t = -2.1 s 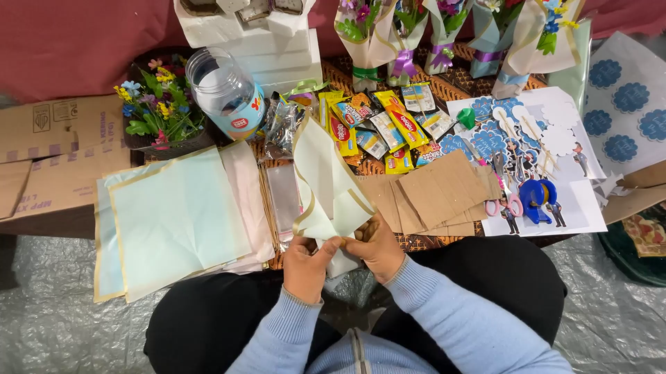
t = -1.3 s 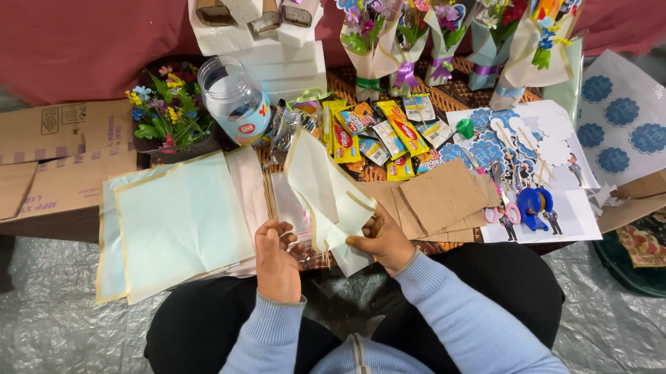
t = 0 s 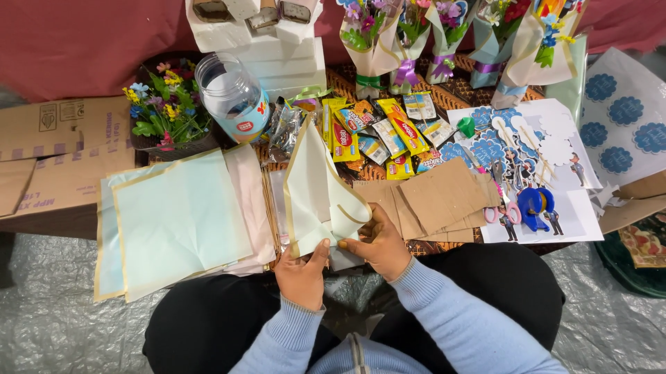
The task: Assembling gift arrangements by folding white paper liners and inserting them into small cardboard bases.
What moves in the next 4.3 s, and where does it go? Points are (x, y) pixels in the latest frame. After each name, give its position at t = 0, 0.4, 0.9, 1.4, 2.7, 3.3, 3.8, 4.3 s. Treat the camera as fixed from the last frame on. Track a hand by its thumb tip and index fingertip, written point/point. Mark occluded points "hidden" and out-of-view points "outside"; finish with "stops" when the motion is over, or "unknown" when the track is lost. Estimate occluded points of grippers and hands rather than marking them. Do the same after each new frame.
white gold-edged wrapping paper: (321, 197) (321, 200) (315, 196) (322, 192) (352, 171) (345, 177) (337, 179) (330, 184)
small cardboard base with white foam: hidden hidden hidden hidden (353, 214) (349, 220) (342, 222) (338, 226)
left hand: (325, 245)/(316, 237) (324, 243)/(321, 239) (311, 241)/(301, 232) (332, 255)/(304, 228) (345, 261)/(337, 248) (333, 251)/(331, 238) (324, 249)/(323, 252) (332, 252)/(323, 254)
right hand: (343, 249)/(352, 213) (344, 247)/(354, 214) (344, 248)/(352, 212) (347, 244)/(356, 206) (366, 228)/(372, 207) (361, 235)/(362, 211) (354, 239)/(357, 218) (351, 244)/(368, 206)

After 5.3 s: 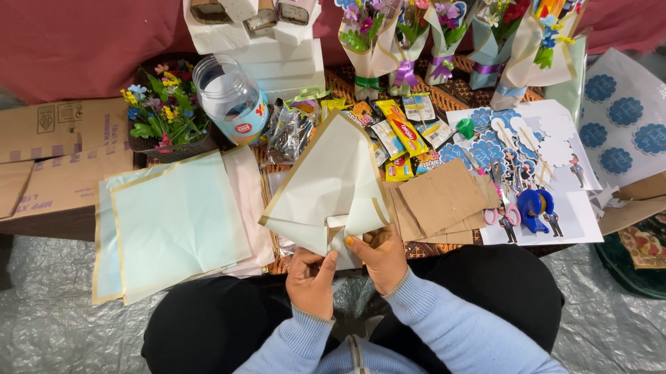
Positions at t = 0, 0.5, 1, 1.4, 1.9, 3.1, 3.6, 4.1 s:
left hand: (335, 257)/(325, 263) (347, 263)/(329, 259) (334, 258)/(322, 255) (320, 256)/(322, 235) (329, 257)/(324, 249) (333, 253)/(330, 248) (335, 251)/(329, 251) (341, 255)/(331, 249)

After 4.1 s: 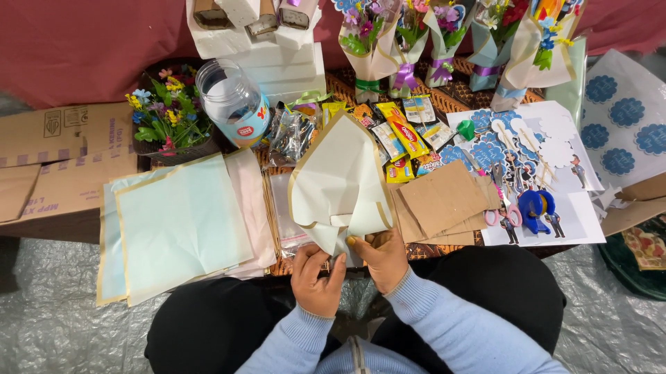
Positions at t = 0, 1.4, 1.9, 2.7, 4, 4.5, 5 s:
white gold-edged wrapping paper: (340, 187) (333, 188) (330, 193) (329, 193) (384, 271) (387, 282) (371, 246)
small cardboard base with white foam: (340, 221) (337, 223) (336, 224) (335, 226) hidden hidden (357, 273)
left hand: (343, 256)/(333, 249) (336, 260)/(331, 259) (336, 256)/(329, 243) (336, 253)/(331, 239) (354, 310)/(355, 284) (346, 314)/(352, 286) (345, 290)/(341, 271)
right hand: (352, 244)/(357, 220) (351, 246)/(362, 213) (350, 249)/(359, 215) (350, 250)/(361, 212) (391, 256)/(369, 207) (379, 250)/(380, 252) (385, 222)/(391, 190)

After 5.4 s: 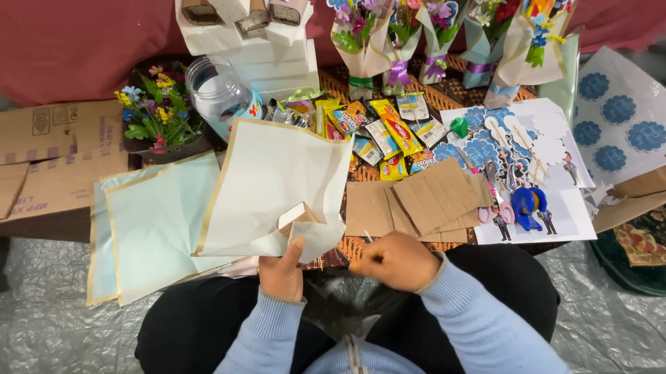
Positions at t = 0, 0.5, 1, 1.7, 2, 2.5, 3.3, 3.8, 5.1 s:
white gold-edged wrapping paper: (279, 192) (310, 213) (288, 204) (306, 209) (321, 198) (316, 208) (323, 197) (311, 202) (307, 215)
small cardboard base with white foam: (298, 218) (337, 245) (307, 219) (330, 231) (331, 224) (324, 229) (329, 223) (324, 229) (316, 235)
left hand: (304, 242)/(286, 221) (345, 261)/(321, 240) (305, 242)/(293, 223) (283, 241)/(271, 219) (224, 253)/(248, 229) (313, 259)/(306, 251) (319, 261)/(309, 250) (310, 259)/(312, 250) (267, 252)/(279, 247)
right hand: (357, 262)/(378, 275) (331, 265)/(333, 235) (352, 251)/(340, 240) (344, 256)/(343, 223) (343, 242)/(346, 224) (335, 247)/(339, 231) (338, 243)/(343, 227) (336, 249)/(336, 228) (326, 258)/(332, 238)

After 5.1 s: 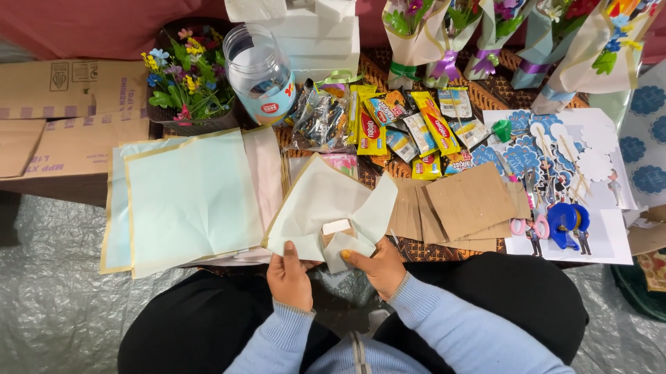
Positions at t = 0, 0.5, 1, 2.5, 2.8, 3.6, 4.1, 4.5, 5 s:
white gold-edged wrapping paper: (331, 211) (322, 207) (338, 197) (342, 208) (345, 206) (350, 206) (347, 207) (346, 206) (348, 200)
left hand: (287, 245)/(298, 241) (219, 258)/(245, 227) (336, 260)/(332, 245) (331, 247)/(333, 250) (339, 246)/(344, 251) (355, 251)/(331, 244) (335, 249)/(335, 248) stops
right hand: (346, 258)/(353, 237) (349, 258)/(353, 234) (356, 250)/(358, 229) (355, 248)/(369, 238) (354, 251)/(370, 238) (356, 253)/(369, 240) (352, 250)/(367, 234) (348, 251)/(390, 224) (348, 245)/(350, 249)

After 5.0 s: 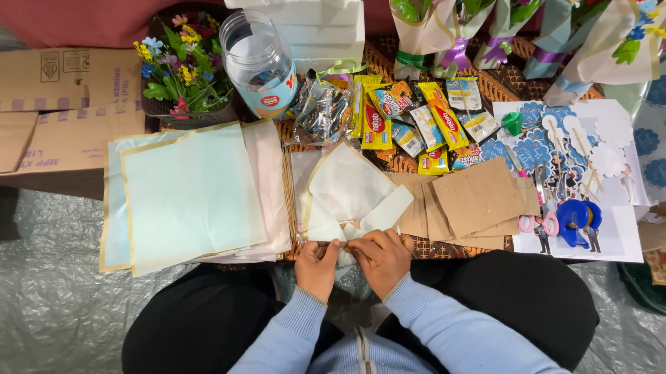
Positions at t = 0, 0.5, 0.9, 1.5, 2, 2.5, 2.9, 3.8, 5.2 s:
white gold-edged wrapping paper: (349, 195) (347, 196) (346, 195) (348, 196) (353, 197) (363, 247) (384, 259) (321, 187) (321, 190)
small cardboard base with white foam: hidden hidden hidden hidden (355, 229) (363, 253) (362, 273) (326, 220) (335, 224)
left hand: (334, 240)/(337, 240) (334, 243)/(335, 239) (334, 252)/(322, 241) (340, 245)/(330, 237) (345, 250)/(335, 232) (353, 269)/(340, 242) (341, 284)/(341, 258) (329, 247)/(310, 220) (340, 251)/(317, 227)
right hand: (349, 242)/(351, 246) (350, 237)/(344, 244) (350, 244)/(348, 241) (351, 241)/(346, 239) (352, 255)/(344, 248) (379, 227)/(377, 194) (431, 191)/(428, 196) (355, 249)/(373, 211) (358, 254)/(365, 242)

